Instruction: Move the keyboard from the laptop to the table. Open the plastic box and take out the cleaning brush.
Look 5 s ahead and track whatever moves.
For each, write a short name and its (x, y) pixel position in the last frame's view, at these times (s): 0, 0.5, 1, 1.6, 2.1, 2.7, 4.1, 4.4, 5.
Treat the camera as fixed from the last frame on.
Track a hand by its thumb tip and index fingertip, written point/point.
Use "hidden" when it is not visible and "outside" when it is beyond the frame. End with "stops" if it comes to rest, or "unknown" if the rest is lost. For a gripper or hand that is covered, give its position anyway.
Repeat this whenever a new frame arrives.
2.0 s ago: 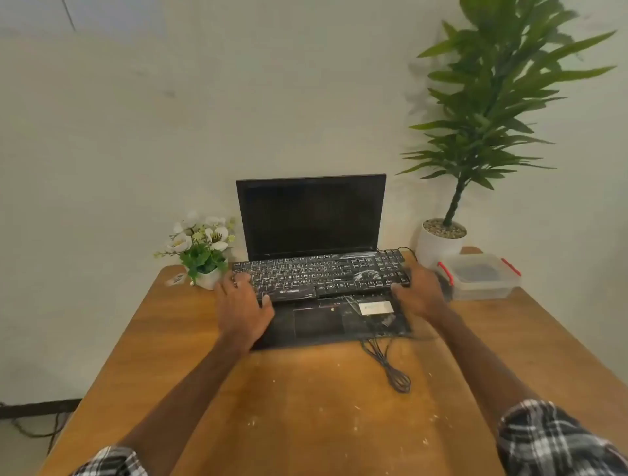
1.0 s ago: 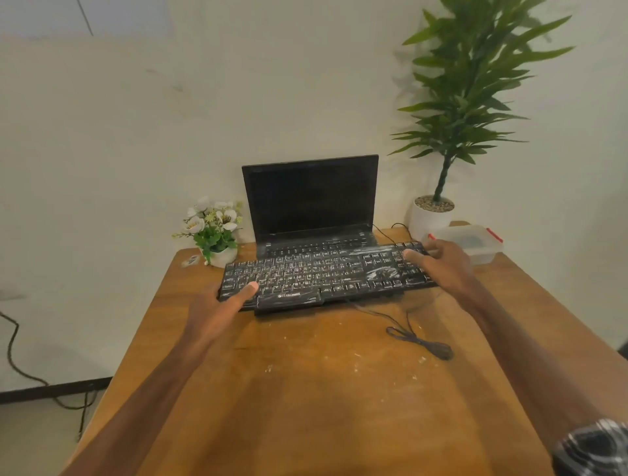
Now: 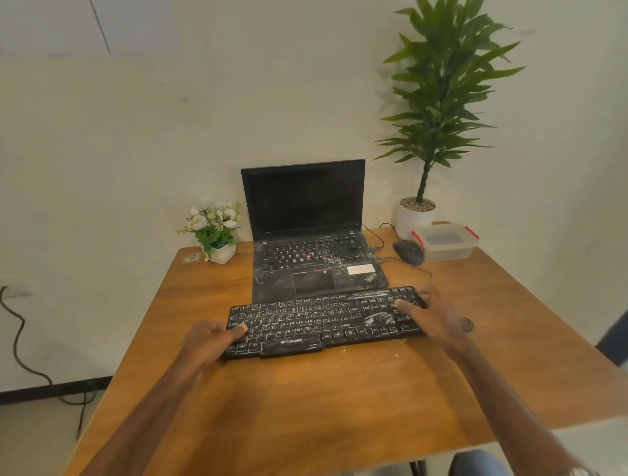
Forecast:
clear plastic box with red clips: (446, 244) (446, 244) (446, 244) (446, 244) (446, 244) (446, 241) (477, 281) stops
translucent plastic lid: (446, 236) (446, 236) (446, 236) (446, 236) (446, 236) (445, 234) (472, 273) stops
left hand: (245, 328)/(233, 346) (237, 329)/(235, 342) (240, 335)/(234, 337) (317, 324)/(295, 304) (385, 288)/(381, 279) (428, 246)/(425, 244) (435, 288)/(434, 291) (438, 284)/(437, 281) (443, 288)/(441, 291)
right hand: (394, 302)/(414, 292) (386, 300)/(406, 288) (392, 304)/(409, 289) (417, 301)/(431, 288) (445, 287)/(458, 276) (462, 235)/(478, 233) (488, 284)/(500, 282) (511, 282)/(515, 282) (515, 284)/(511, 287)

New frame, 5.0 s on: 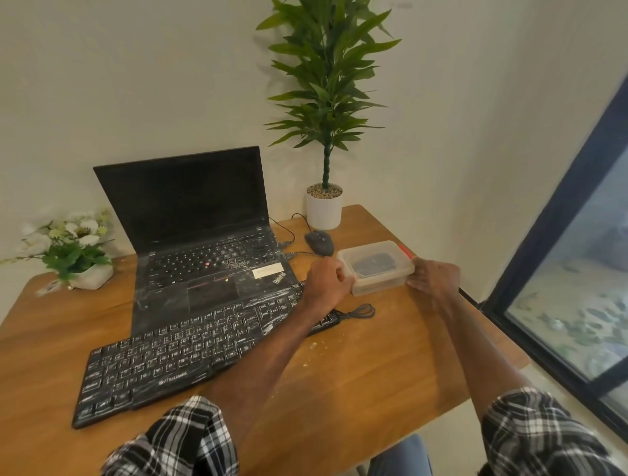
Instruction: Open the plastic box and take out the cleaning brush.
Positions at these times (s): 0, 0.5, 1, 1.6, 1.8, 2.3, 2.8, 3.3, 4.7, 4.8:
clear plastic box with red clips: (375, 271) (374, 271) (375, 277) (375, 277) (375, 277) (375, 277) (365, 270) (353, 262) (377, 263) (377, 263)
translucent plastic lid: (375, 262) (373, 261) (389, 256) (415, 305) (413, 308) (401, 302) stops
black cleaning brush: (374, 265) (374, 265) (374, 265) (374, 265) (374, 265) (374, 265) (374, 265) (361, 262) (328, 357) (327, 357)
left hand: (350, 280)/(348, 284) (342, 279)/(346, 278) (345, 267)/(344, 257) (371, 315)/(371, 305) (377, 323)/(378, 308) (371, 325)/(377, 310) (355, 303)/(357, 276) (351, 306)/(354, 283) (333, 360)/(327, 348) (337, 366)/(329, 354)
right hand: (415, 265)/(413, 267) (409, 260)/(409, 272) (426, 261)/(427, 252) (448, 292)/(442, 296) (432, 305)/(437, 295) (415, 305)/(428, 284) (385, 261)/(391, 256) (352, 278)/(377, 255) (332, 330)/(320, 326) (333, 328)/(321, 333)

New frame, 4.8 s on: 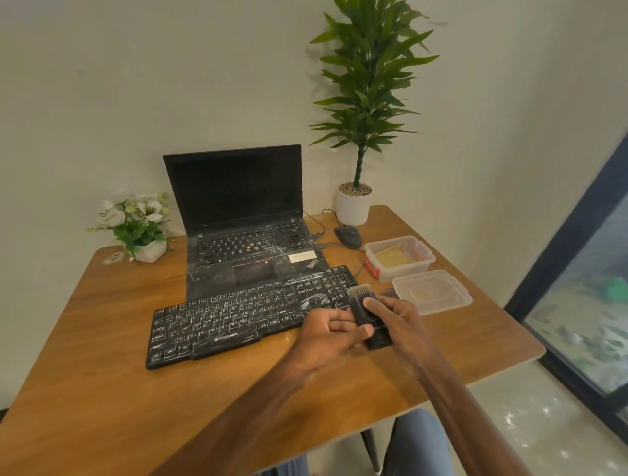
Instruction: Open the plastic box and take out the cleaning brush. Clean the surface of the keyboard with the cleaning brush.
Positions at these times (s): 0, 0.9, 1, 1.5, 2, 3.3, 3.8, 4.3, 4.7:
black cleaning brush: (370, 316) (330, 340) (313, 329) (236, 279) (202, 266) (145, 296) (149, 301) (137, 305) (157, 296)
left hand: (371, 332)/(363, 324) (323, 329)/(315, 329) (311, 318)/(303, 318) (247, 294)/(234, 296) (197, 320)/(189, 277) (168, 387)/(136, 291) (170, 386)/(131, 290) (168, 388)/(132, 289) (168, 386)/(139, 290)
right hand: (368, 302)/(356, 306) (325, 327)/(320, 289) (316, 313)/(314, 287) (250, 291)/(262, 273) (226, 280)/(241, 247) (168, 309)/(164, 276) (180, 312)/(169, 285) (161, 314)/(151, 286) (192, 304)/(178, 276)

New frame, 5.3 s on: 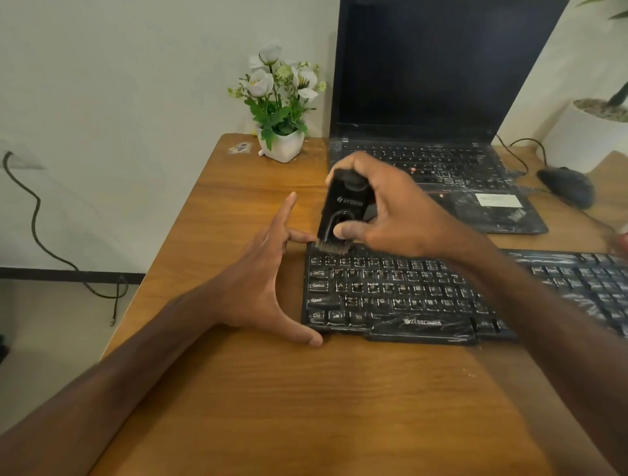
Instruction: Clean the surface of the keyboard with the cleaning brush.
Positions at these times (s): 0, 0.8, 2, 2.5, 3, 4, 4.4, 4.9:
black cleaning brush: (344, 210) (351, 209) (442, 219) (393, 220) (412, 214) (451, 216) (470, 217) (492, 209)
left hand: (322, 343)/(298, 192) (322, 344)/(301, 193) (321, 342)/(311, 212) (319, 341)/(316, 219) (318, 342)/(319, 224) (317, 340)/(322, 226) (318, 342)/(324, 229) (348, 338)/(344, 231)
right hand: (336, 230)/(336, 182) (342, 230)/(340, 186) (435, 244)/(430, 197) (384, 240)/(385, 193) (400, 235)/(403, 186) (437, 237)/(443, 185) (455, 238)/(463, 187) (475, 227)/(488, 177)

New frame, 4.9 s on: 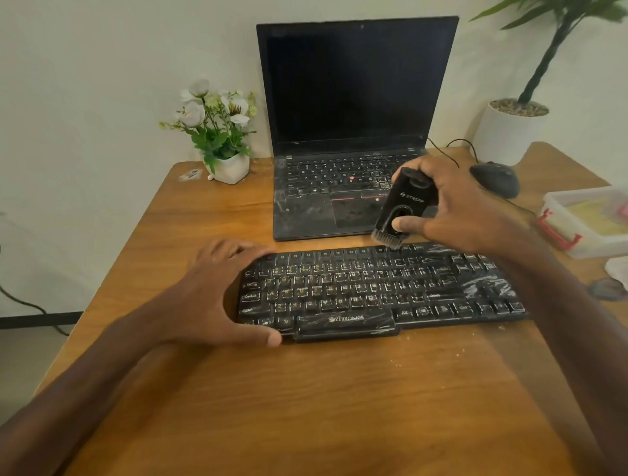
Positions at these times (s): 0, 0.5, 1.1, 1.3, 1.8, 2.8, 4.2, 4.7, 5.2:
black cleaning brush: (405, 206) (406, 213) (467, 205) (426, 213) (437, 215) (499, 206) (520, 198) (489, 211) (455, 217)
left hand: (276, 342)/(277, 242) (393, 337)/(382, 238) (393, 341)/(385, 236) stops
right hand: (394, 225)/(398, 178) (394, 233)/(398, 185) (456, 227)/(463, 181) (415, 235)/(420, 187) (425, 234)/(432, 188) (486, 225)/(501, 180) (508, 218)/(526, 177) (476, 233)/(493, 184) (441, 235)/(453, 191)

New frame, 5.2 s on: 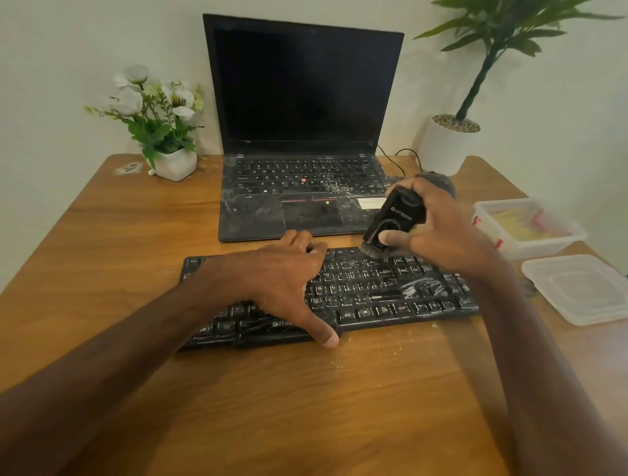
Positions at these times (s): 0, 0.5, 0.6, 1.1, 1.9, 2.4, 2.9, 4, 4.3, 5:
black cleaning brush: (394, 221) (410, 213) (423, 208) (483, 195) (462, 219) (462, 218) (461, 213) (495, 206) (478, 217) (492, 220)
left hand: (335, 343)/(329, 242) (335, 343)/(330, 242) (334, 343)/(330, 240) (332, 344)/(335, 236) (423, 329)/(384, 244) (423, 330)/(386, 240) (420, 330)/(385, 242) (419, 333)/(381, 249) (419, 331)/(382, 242) (419, 332)/(383, 243)
right hand: (381, 238)/(392, 196) (398, 236)/(408, 191) (412, 228)/(428, 185) (469, 207)/(499, 171) (446, 232)/(464, 195) (448, 230)/(468, 194) (449, 226)/(467, 191) (480, 218)/(507, 190) (463, 229)/(483, 198) (478, 228)/(505, 198)

